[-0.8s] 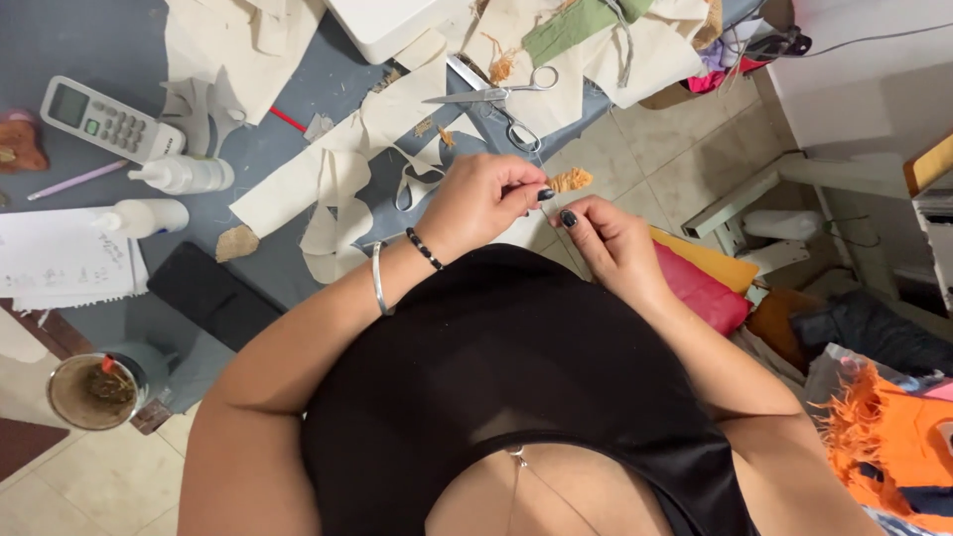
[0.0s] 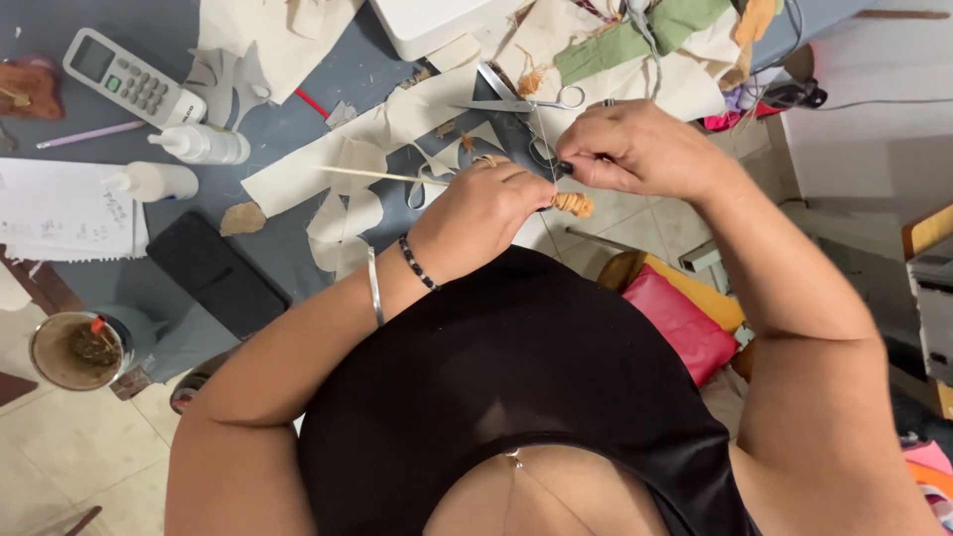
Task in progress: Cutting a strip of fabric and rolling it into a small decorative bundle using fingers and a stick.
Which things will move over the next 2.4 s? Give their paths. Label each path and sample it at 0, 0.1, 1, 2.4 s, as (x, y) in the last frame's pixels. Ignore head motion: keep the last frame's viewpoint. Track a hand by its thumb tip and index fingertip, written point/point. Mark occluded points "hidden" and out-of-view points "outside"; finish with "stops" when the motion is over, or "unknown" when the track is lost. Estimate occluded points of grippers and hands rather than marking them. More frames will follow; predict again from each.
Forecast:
wooden stick with rolled orange fabric tip: (563, 201) (560, 198) (565, 182) (537, 140)
thin pale thread: (552, 168) (549, 161) hidden (525, 164)
left hand: (543, 198)/(544, 202) (537, 196)/(549, 189) (541, 179)/(545, 173) (511, 147)/(517, 136)
right hand: (565, 167)/(564, 161) (563, 163)/(559, 161) (569, 148)/(586, 145) (532, 175)/(529, 182)

